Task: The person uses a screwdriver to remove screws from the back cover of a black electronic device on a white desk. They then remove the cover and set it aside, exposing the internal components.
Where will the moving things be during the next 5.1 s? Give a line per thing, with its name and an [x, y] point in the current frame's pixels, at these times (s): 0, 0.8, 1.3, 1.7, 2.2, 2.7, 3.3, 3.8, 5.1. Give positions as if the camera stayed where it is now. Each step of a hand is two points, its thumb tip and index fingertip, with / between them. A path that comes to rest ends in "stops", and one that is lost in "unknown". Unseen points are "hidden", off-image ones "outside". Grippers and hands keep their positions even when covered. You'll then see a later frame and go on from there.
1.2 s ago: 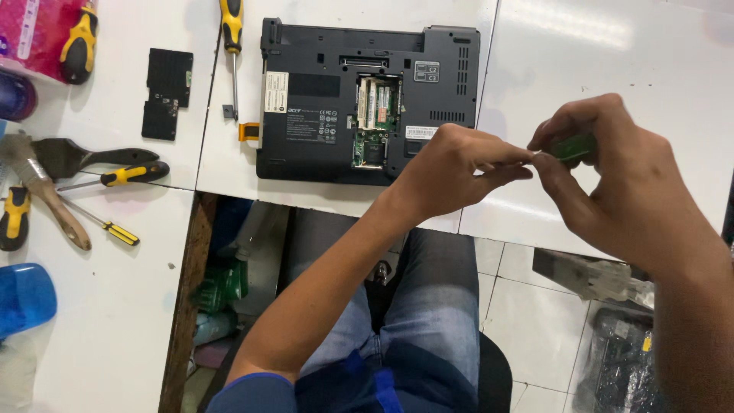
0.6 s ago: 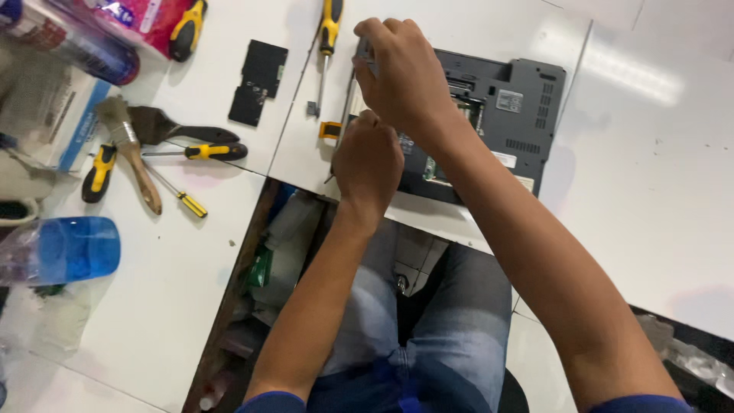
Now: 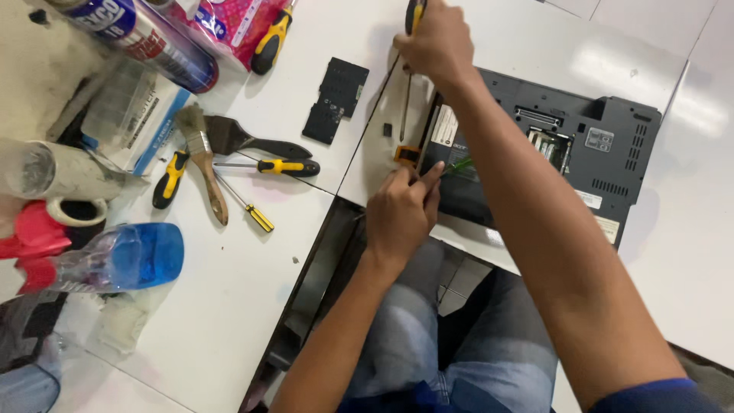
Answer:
black Acer laptop: [536, 156] [536, 156] [536, 156] [536, 156] [536, 156] [536, 156] [536, 156] [536, 156] [569, 167]
green-handled screwdriver: [445, 173] [613, 245] [607, 249] [626, 252] [624, 257] [631, 240] [665, 173] outside [699, 238]
long yellow and black screwdriver: [409, 63] [664, 312] [627, 315] [638, 321] [629, 334] [693, 292] [681, 220] [715, 247] [715, 247]
left hand: [436, 182]/[443, 164] [571, 255]/[617, 223] [565, 255]/[600, 230] [567, 255]/[597, 238] [571, 253]/[599, 241] [604, 266]/[598, 231] [653, 186]/[658, 181] [668, 218]/[660, 151] [514, 260]/[594, 210]
right hand: [396, 38]/[412, 25] [636, 269]/[630, 257] [608, 280]/[603, 265] [630, 273]/[620, 266] [625, 287]/[603, 267] [712, 251]/[694, 241] [660, 204]/[702, 181] outside [678, 233]/[689, 228]

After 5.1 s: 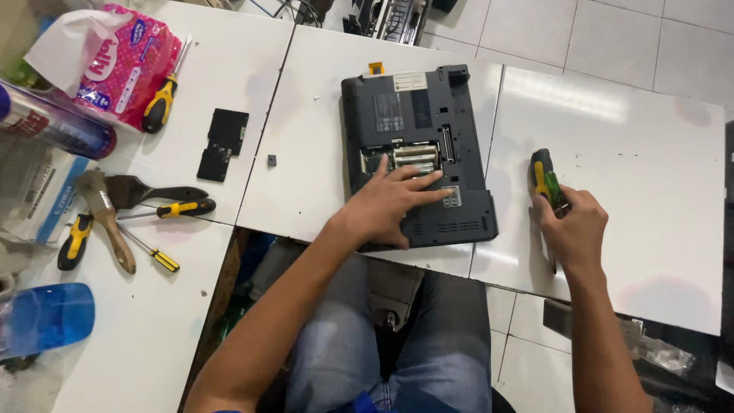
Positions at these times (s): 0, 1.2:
green-handled screwdriver: [556, 200] [566, 217]
left hand: [404, 249]/[452, 190] [448, 206]/[454, 196]
right hand: [539, 199]/[548, 193] [564, 209]/[563, 213]

